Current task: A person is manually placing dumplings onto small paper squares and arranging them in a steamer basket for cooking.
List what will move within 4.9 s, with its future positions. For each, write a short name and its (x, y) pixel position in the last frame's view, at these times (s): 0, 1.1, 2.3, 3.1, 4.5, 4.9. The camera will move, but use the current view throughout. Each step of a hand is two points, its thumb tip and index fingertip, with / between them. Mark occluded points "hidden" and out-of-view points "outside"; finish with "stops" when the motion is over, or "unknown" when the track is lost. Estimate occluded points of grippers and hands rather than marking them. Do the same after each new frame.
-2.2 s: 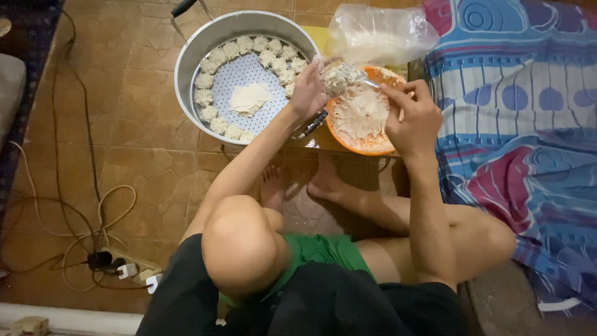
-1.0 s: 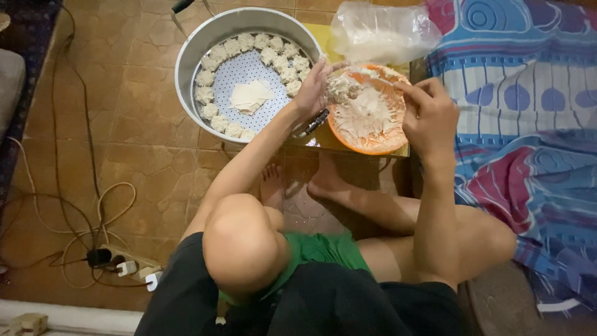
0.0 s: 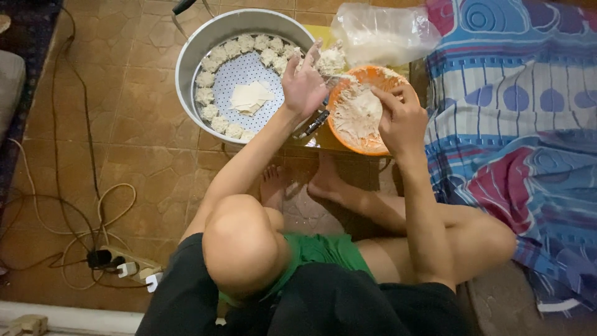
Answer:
metal fork: (360, 83) (369, 85) (364, 80) (368, 72) (361, 87) (369, 88)
left hand: (297, 53)/(322, 36) (299, 58)/(316, 39) (308, 59)/(329, 41) (300, 57)/(323, 39) stops

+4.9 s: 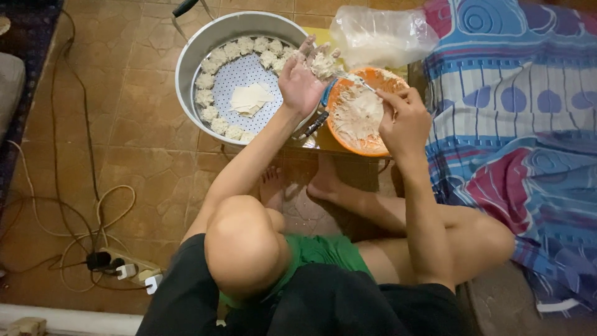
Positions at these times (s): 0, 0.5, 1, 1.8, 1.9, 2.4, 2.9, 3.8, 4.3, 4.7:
metal fork: (369, 88) (364, 80) (358, 82) (373, 80) (362, 91) (364, 85) (367, 81) (362, 80) (367, 81) (358, 86)
left hand: (297, 57)/(313, 35) (304, 61)/(322, 38) (310, 60)/(327, 42) (305, 57)/(319, 38) (302, 58)/(315, 35) (298, 59)/(320, 39) (304, 58)/(323, 46) (311, 59)/(331, 46) (304, 59)/(319, 38) (303, 60)/(316, 36)

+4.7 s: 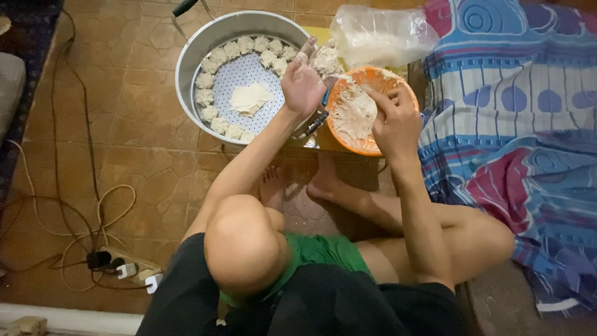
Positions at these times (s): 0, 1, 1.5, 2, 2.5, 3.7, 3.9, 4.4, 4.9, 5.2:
metal fork: (358, 86) (367, 86) (366, 79) (356, 89) (361, 83) (357, 76) (373, 82) stops
white dumpling: (326, 62) (326, 65) (326, 66) (327, 68) (323, 65) (284, 49) (249, 50) (249, 60) stops
left hand: (303, 60)/(317, 36) (304, 57)/(321, 37) (307, 59)/(321, 36) (308, 59)/(322, 36) (306, 59)/(317, 34) (290, 60)/(280, 27) (259, 61)/(248, 31) (246, 70)/(253, 38) (246, 70)/(247, 39) (238, 69)/(246, 52)

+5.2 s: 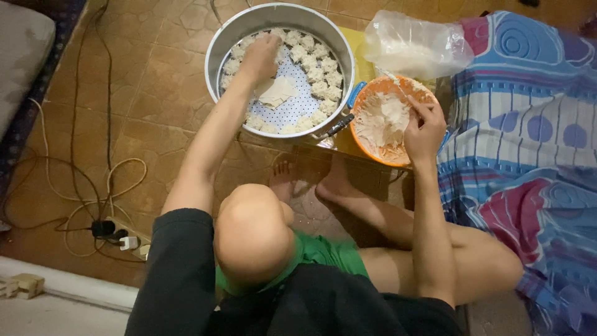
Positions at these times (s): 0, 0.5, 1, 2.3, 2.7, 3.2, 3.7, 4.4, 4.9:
metal fork: (401, 89) (400, 89) (400, 89) (401, 88) (404, 90) (421, 81) (415, 81) (357, 102) (370, 100)
left hand: (268, 59)/(278, 43) (277, 59)/(280, 27) (276, 59)/(274, 24) (272, 48)/(255, 19) (279, 42)/(264, 17) (276, 36)/(273, 33) (286, 41)/(286, 38) (332, 91)/(333, 47) (339, 91)/(343, 71)
right hand: (413, 112)/(409, 97) (412, 112)/(407, 99) (412, 111)/(408, 99) (414, 111)/(409, 99) (414, 111)/(410, 98) (430, 105)/(429, 95) (423, 109)/(423, 95) (378, 135)/(370, 115) (392, 129)/(386, 112)

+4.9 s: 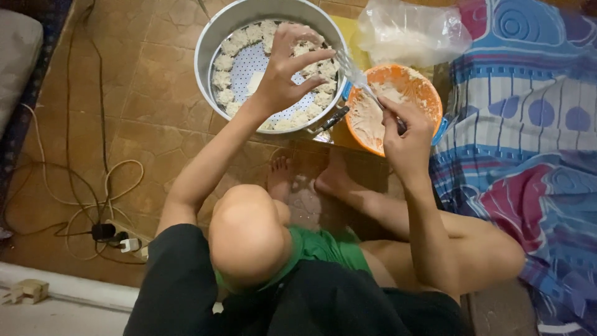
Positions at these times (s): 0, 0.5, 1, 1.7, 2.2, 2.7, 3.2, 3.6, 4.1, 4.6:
metal fork: (363, 86) (354, 90) (383, 80) (387, 78) (388, 78) (385, 78) (285, 34) (282, 32) (287, 32) (285, 23)
left hand: (330, 79)/(333, 57) (325, 72)/(324, 71) (268, 38)/(267, 36) (246, 54)/(263, 44) (254, 55)/(258, 48) (251, 58)/(247, 46) (231, 52)/(236, 35) (234, 50)/(244, 42) (257, 79)/(257, 67) (262, 90)/(256, 74)
right hand: (387, 116)/(379, 98) (374, 117)/(367, 102) (396, 105)/(391, 89) (398, 103)/(396, 90) (400, 103)/(398, 91) (396, 101)/(393, 86) (303, 43)/(288, 36) (294, 36)/(284, 31) (304, 36)/(290, 29) (301, 29)/(290, 21)

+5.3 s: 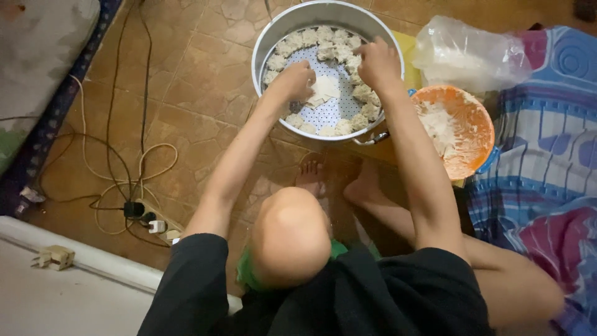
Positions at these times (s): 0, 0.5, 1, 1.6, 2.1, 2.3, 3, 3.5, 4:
metal fork: (354, 54) (456, 60) (533, 145) (486, 143) (473, 140) (471, 138) (462, 135) (487, 131) (474, 130)
small white paper square: hidden hidden hidden (326, 103) (385, 81) (401, 81) (424, 89) (436, 98) (435, 108)
left hand: (311, 94)/(313, 83) (313, 91)/(320, 83) (336, 97)/(342, 85) (326, 90)/(341, 78) (381, 79)/(384, 72) (403, 81)/(406, 59) (423, 84)/(429, 75) (436, 85)/(442, 80) (433, 93)/(443, 92)
right hand: (368, 59)/(354, 52) (474, 87)/(469, 65) (543, 170)/(542, 154) (501, 152)/(502, 147) (488, 152)/(486, 146) (484, 149)/(481, 148) (477, 144)/(477, 140) (501, 148)/(504, 143) (486, 150)/(487, 142)

